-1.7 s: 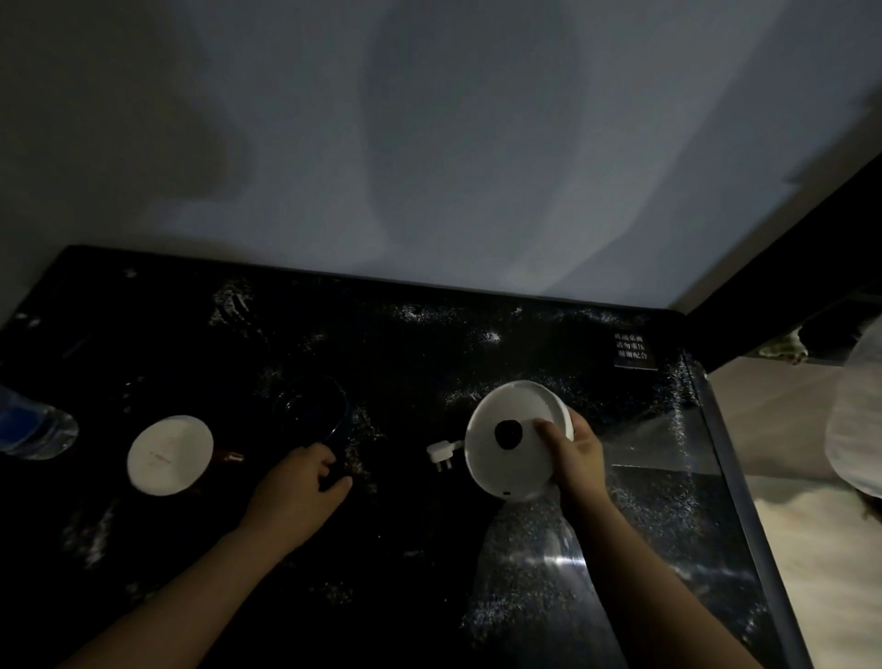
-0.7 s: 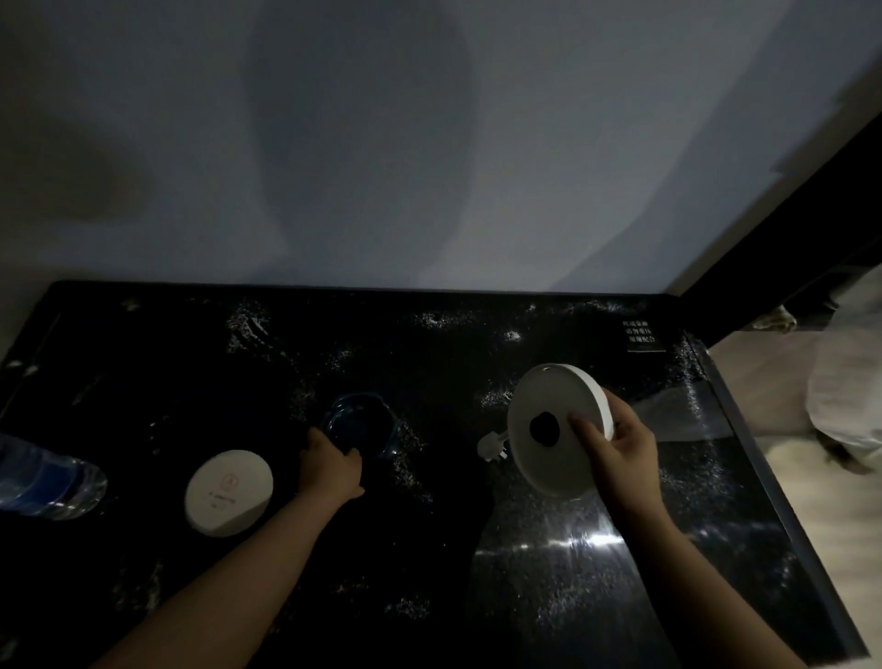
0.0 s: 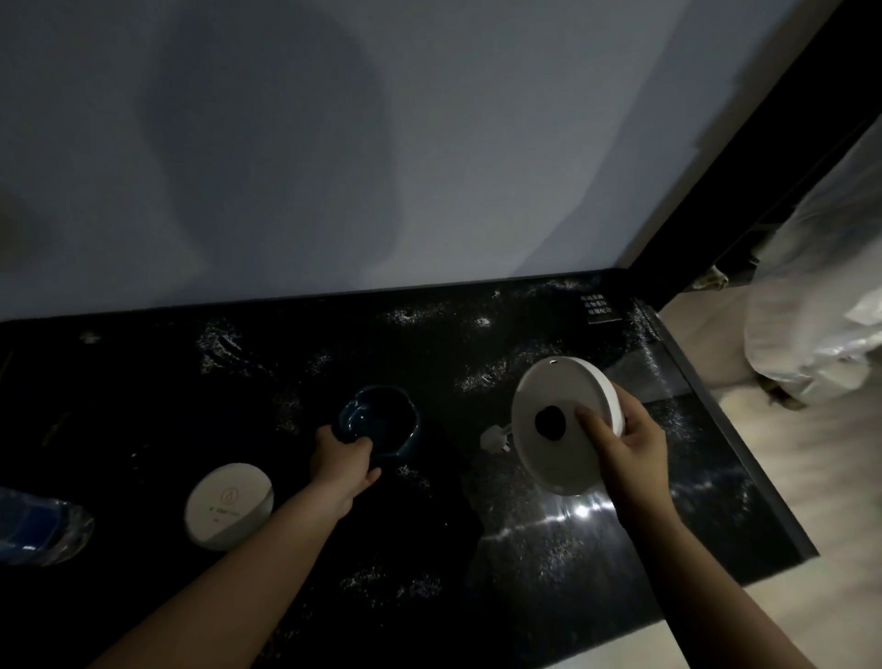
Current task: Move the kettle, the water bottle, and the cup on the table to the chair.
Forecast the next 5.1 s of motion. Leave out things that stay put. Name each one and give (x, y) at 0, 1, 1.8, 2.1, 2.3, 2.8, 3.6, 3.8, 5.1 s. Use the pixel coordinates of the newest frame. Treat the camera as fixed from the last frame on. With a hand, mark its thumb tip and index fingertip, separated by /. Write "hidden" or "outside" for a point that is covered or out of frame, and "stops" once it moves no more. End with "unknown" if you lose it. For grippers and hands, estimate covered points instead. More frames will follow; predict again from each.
white round kettle base with plug: (562, 425) outside outside outside outside outside outside outside outside
dark teal ashtray: (379, 423) outside outside outside outside outside outside outside outside
left hand: (366, 438)/(349, 422) outside/(614, 638) outside outside outside outside outside outside outside
right hand: (576, 411)/(589, 379) outside unknown

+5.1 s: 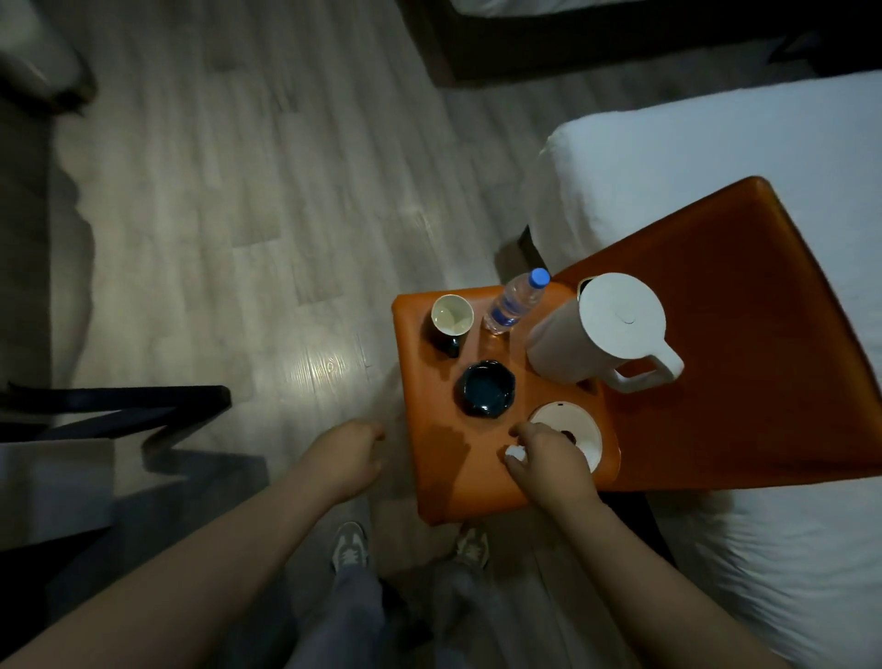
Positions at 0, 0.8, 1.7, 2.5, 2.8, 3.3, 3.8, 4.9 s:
left hand: (386, 453)/(384, 427) outside unknown
right hand: (503, 449)/(509, 425) (156, 573)/(131, 516) unknown

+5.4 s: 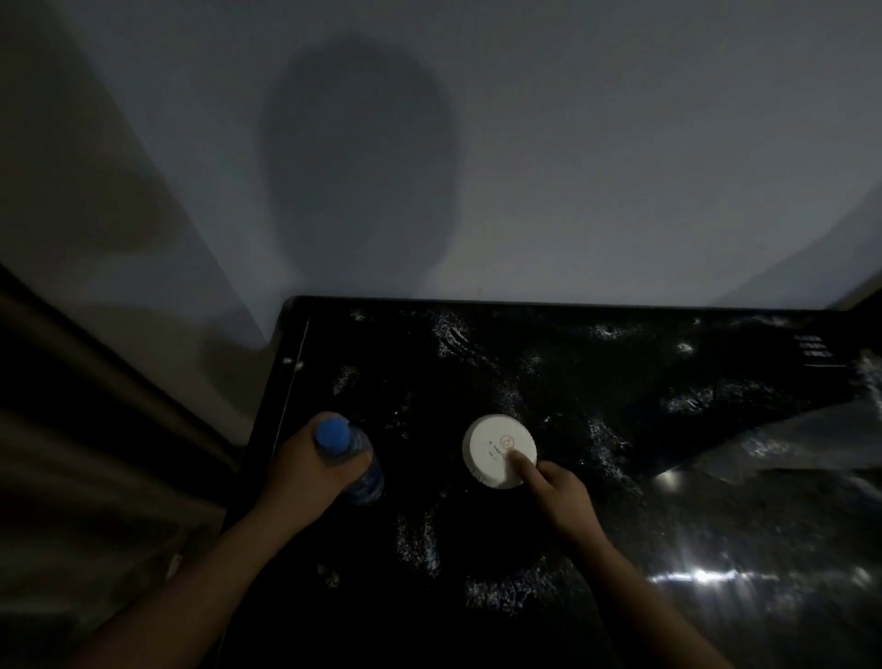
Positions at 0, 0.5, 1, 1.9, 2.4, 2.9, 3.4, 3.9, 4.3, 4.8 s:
water bottle with blue cap: (347, 459) (388, 497) outside outside outside outside outside outside outside outside
dark mug with white paper lid: (499, 452) (533, 545) outside hidden hidden hidden hidden outside outside outside
left hand: (363, 458)/(356, 428) (394, 517)/(391, 479) outside unknown
right hand: (513, 453)/(528, 491) (552, 561)/(539, 595) outside unknown

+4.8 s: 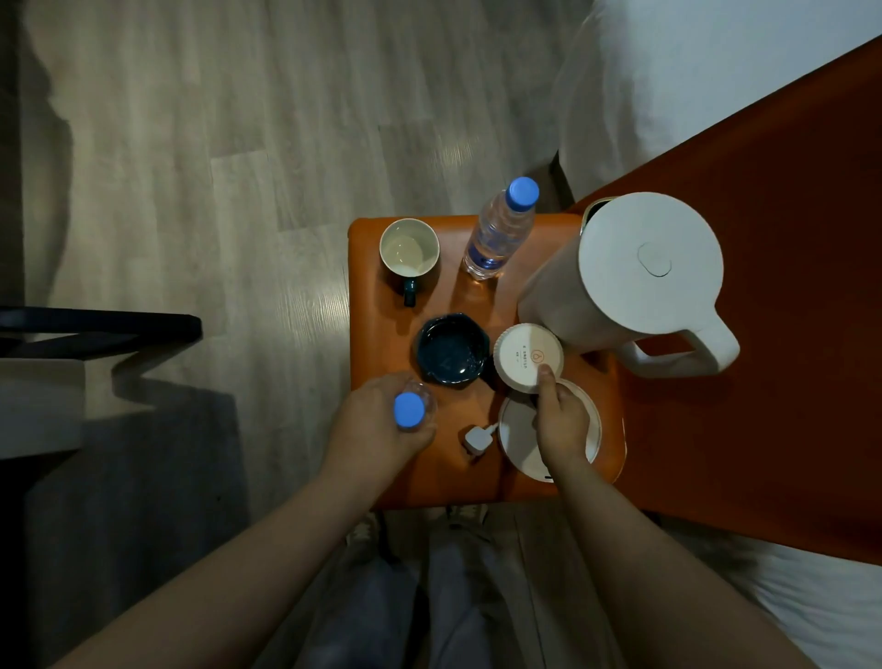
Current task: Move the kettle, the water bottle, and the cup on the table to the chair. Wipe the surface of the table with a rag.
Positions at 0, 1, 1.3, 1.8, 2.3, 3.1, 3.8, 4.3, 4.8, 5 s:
dark mug with white paper lid: (528, 359) (487, 392) (487, 393) (490, 401) (490, 401) hidden hidden hidden hidden hidden
left hand: (438, 422)/(428, 396) (439, 421)/(424, 386) (441, 421)/(423, 382) (449, 427)/(409, 373) (361, 543)/(330, 478) unknown
right hand: (546, 366)/(525, 395) (505, 399)/(493, 429) (498, 406)/(502, 428) (506, 444)/(531, 414) (522, 483)/(522, 415) unknown

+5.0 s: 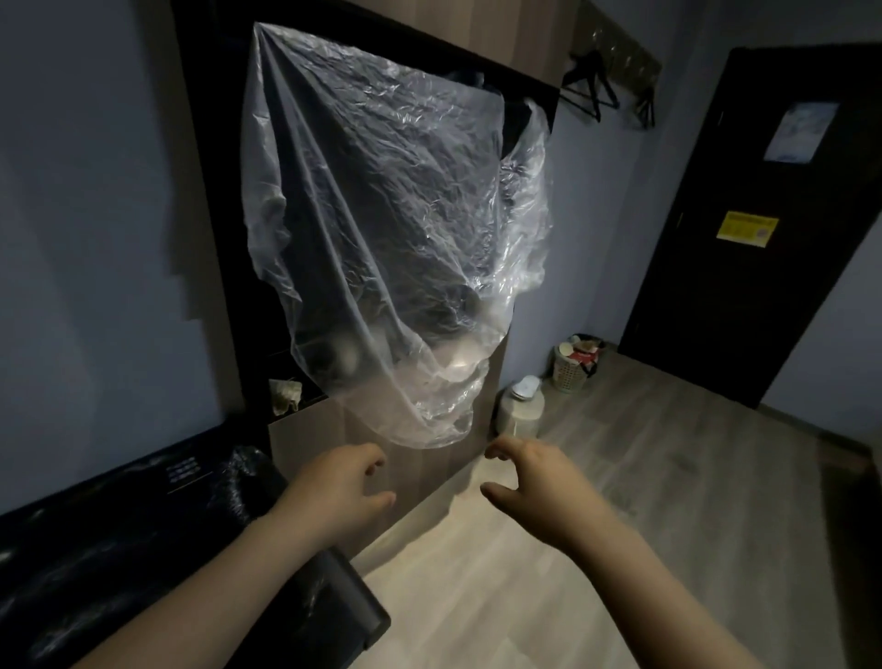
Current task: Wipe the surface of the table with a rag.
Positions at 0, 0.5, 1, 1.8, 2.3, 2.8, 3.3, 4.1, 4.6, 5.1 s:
yellow-green checkered rag: (285, 396) (285, 396) (285, 396) (285, 396) (278, 395) (304, 408) (314, 398) (286, 439) (236, 420) (222, 428)
left hand: (398, 487)/(389, 454) (430, 391)/(416, 373) (400, 386)/(379, 377) (299, 415)/(279, 413) (290, 441)/(269, 441) (301, 445)/(286, 449) (314, 447)/(295, 452) (223, 508)/(198, 509) (202, 496)/(171, 494) (215, 521)/(164, 507)
right hand: (478, 476)/(479, 443) (479, 377)/(474, 359) (430, 363)/(418, 350) (306, 387)/(304, 386) (282, 398)/(277, 388) (316, 405)/(320, 404) (320, 394)/(335, 394) (289, 431)/(278, 422) (240, 414)/(232, 406) (226, 427)/(217, 428)

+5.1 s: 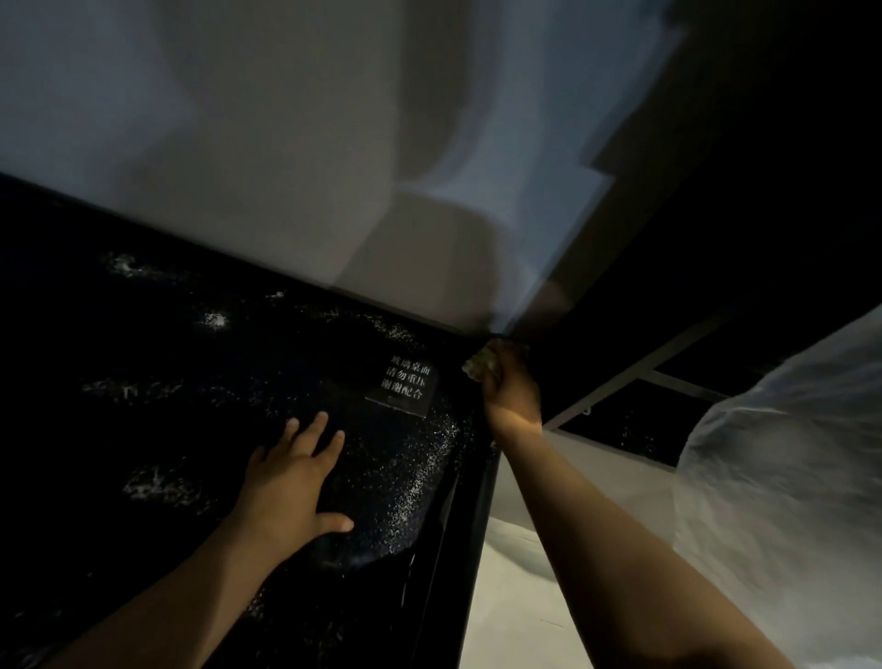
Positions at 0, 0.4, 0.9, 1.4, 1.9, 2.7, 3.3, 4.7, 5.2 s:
yellow-green checkered rag: (488, 361) (491, 364) (483, 408) (475, 448) (461, 501) (424, 659) outside outside outside
left hand: (359, 517)/(342, 422) (357, 516)/(344, 421) (357, 519)/(345, 424) (356, 519)/(345, 425) (357, 520)/(345, 423) outside/(294, 591) outside outside outside/(143, 570)
right hand: (490, 371)/(481, 358) (477, 376)/(484, 349) (467, 424)/(477, 395) (453, 466)/(466, 433) (438, 524)/(455, 485) outside/(418, 628) outside outside outside

